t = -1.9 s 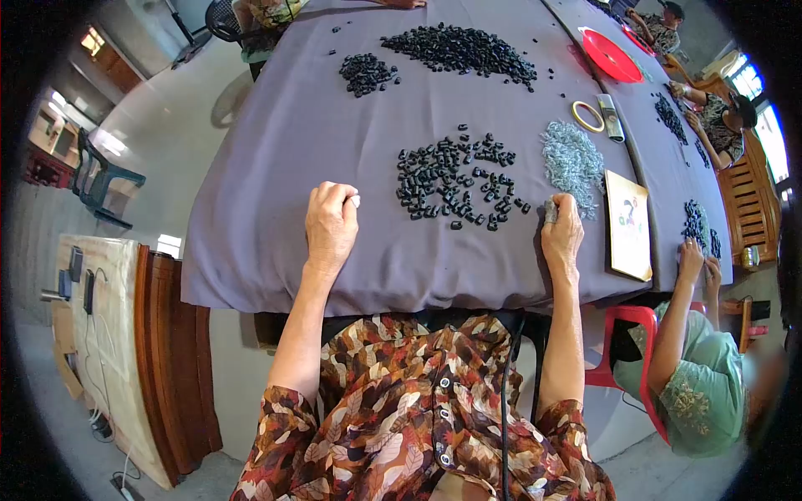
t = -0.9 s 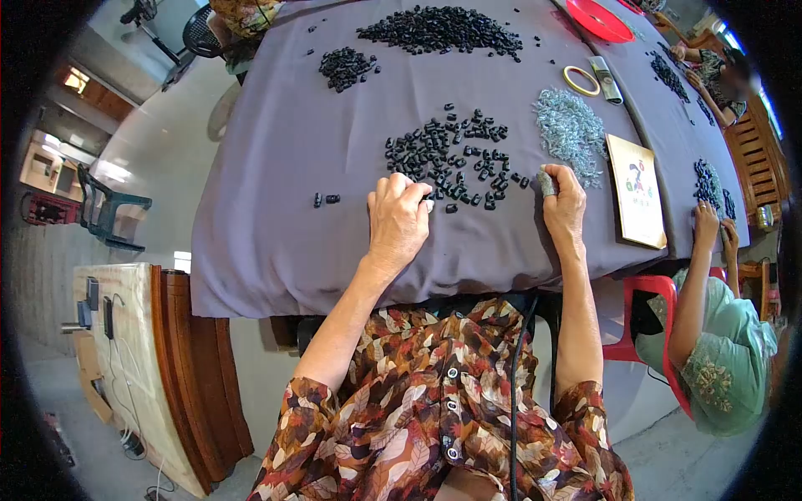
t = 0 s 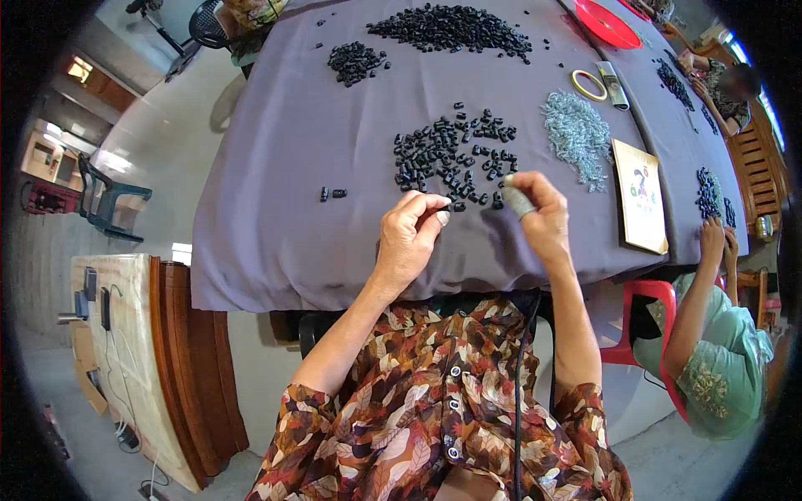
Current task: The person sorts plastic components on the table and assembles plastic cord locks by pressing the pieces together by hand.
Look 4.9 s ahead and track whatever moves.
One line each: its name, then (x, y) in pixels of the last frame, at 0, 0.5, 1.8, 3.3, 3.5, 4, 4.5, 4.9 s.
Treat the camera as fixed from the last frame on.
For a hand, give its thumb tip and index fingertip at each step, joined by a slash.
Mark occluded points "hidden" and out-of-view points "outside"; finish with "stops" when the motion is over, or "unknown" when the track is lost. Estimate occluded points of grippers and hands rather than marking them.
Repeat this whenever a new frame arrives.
black plastic cord lock: (446, 208) (454, 215) (457, 230) (434, 206) stops
left hand: (443, 214)/(445, 206) (453, 223)/(459, 208) (456, 229)/(459, 226) (425, 203)/(429, 202) stops
right hand: (507, 193)/(507, 184) (466, 222)/(466, 213) (462, 231)/(466, 218) (479, 219)/(469, 194) (497, 212)/(488, 192) (466, 195)/(456, 170) (493, 198)/(479, 176) (477, 182)/(455, 160)

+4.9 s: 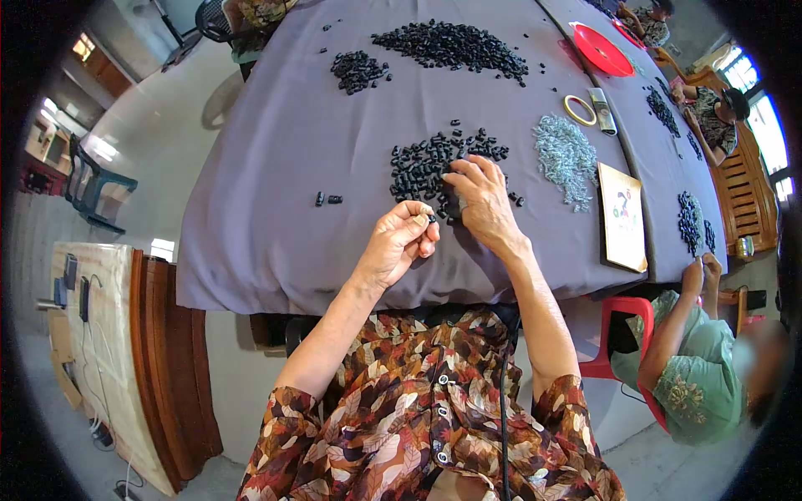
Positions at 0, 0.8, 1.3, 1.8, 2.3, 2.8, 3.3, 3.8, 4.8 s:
black plastic cord lock: (431, 218) (431, 218) (432, 219) (439, 221) (453, 227) (450, 228) (452, 229) (453, 230) (453, 241)
small black plastic plunger: hidden hidden hidden (477, 191) (458, 225) (455, 226) (455, 228) (456, 229) hidden
left hand: (422, 215)/(428, 212) (422, 215)/(428, 212) (423, 215)/(428, 212) (432, 217)/(437, 216) (444, 227)/(447, 223) (444, 224)/(445, 224) (442, 225)/(446, 225) (445, 228)/(448, 229) (449, 240)/(451, 238)
right hand: (470, 197)/(451, 176) (451, 175)/(437, 174) (443, 178)/(441, 176) (483, 206)/(479, 194) (464, 226)/(460, 224) (461, 230)/(458, 227) (459, 232)/(458, 229) (460, 234)/(461, 232) (454, 241)/(468, 242)

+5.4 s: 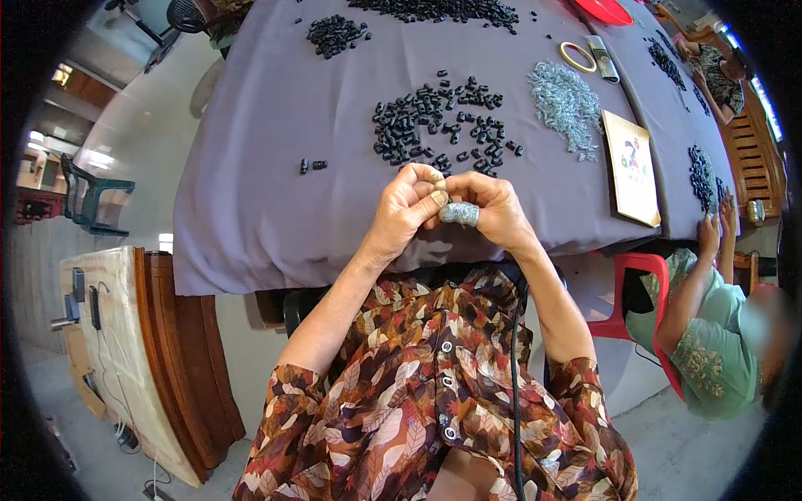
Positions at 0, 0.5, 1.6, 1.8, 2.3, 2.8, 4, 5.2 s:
black plastic cord lock: (447, 197) (451, 193) hidden hidden hidden (320, 170) (322, 164) (313, 179)
left hand: (441, 191)/(441, 179) (434, 181)/(441, 182) (349, 180)/(347, 177) (341, 179)/(340, 178) (322, 171)/(320, 168) (325, 170)/(318, 167) (324, 169)/(319, 164) (512, 170)/(504, 112)
right hand: (443, 207)/(439, 193) (445, 201)/(448, 184) (545, 126)/(544, 115) (543, 127)/(542, 117) (538, 126)/(545, 124) (539, 138)/(542, 128) (552, 150)/(551, 135) (542, 151)/(542, 138)

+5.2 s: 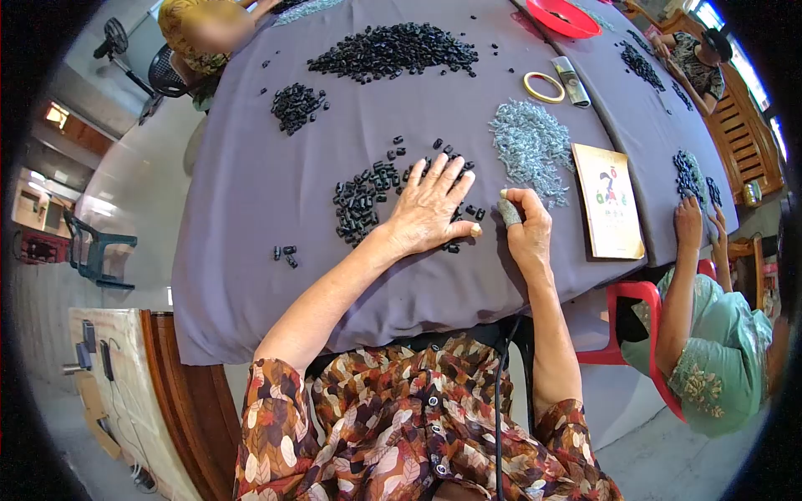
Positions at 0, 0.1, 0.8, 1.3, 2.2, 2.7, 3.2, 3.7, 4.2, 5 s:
left hand: (478, 233)/(467, 173) (477, 232)/(468, 175) (412, 237)/(383, 180) (417, 270)/(420, 258) (416, 332)/(414, 326) (385, 345)/(384, 345) (365, 357)/(364, 361) (420, 319)/(420, 320) (427, 347)/(425, 349) (422, 356)/(420, 361)

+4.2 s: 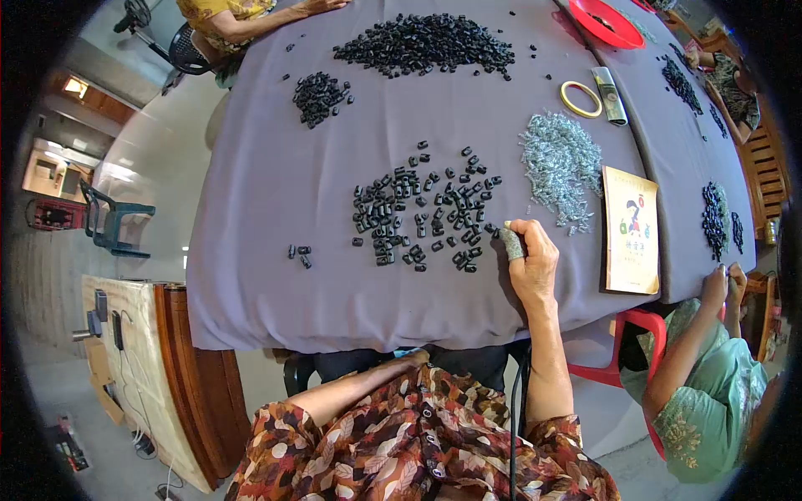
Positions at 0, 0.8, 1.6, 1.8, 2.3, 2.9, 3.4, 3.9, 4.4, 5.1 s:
left hand: (428, 350)/(426, 350) (422, 357)/(420, 360) (426, 361)/(424, 365) (427, 362)/(425, 366) (427, 362)/(424, 367) (426, 365)/(424, 361) (374, 228)/(373, 210) (401, 216)/(384, 185) (398, 214)/(383, 184) (418, 203)/(393, 164)
right hand: (512, 238)/(512, 227) (510, 236)/(512, 227) (512, 234)/(514, 228) (512, 233)/(514, 228) (514, 233)/(515, 227) (520, 228)/(518, 227) (517, 230)/(516, 230) (517, 232)/(517, 228) (543, 224)/(534, 207) (444, 186)/(453, 149)

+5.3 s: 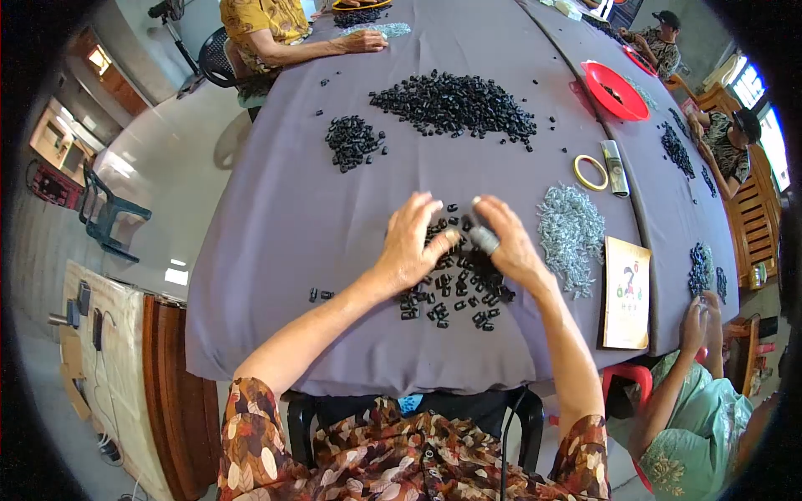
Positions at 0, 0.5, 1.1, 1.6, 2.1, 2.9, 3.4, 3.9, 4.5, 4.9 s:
handful of black plastic parts: hidden hidden (471, 120) (464, 150) (458, 199) (449, 243) (457, 231) hidden hidden hidden
left hand: (453, 238)/(436, 203) (442, 123)/(428, 106) (456, 112)/(447, 99) (464, 132)/(459, 120) (454, 175)/(454, 159) (446, 215)/(448, 196) (440, 213)/(447, 204) (428, 200)/(438, 194) (397, 189)/(409, 184) (396, 267)/(396, 246)
right hand: (475, 233)/(480, 202) (514, 125)/(528, 121) (504, 113)/(500, 108) (469, 124)/(470, 123) (462, 167)/(459, 164) (456, 214)/(455, 205) (466, 204)/(458, 195) (534, 229)/(528, 218) (541, 278)/(546, 271) (540, 279)/(540, 271)

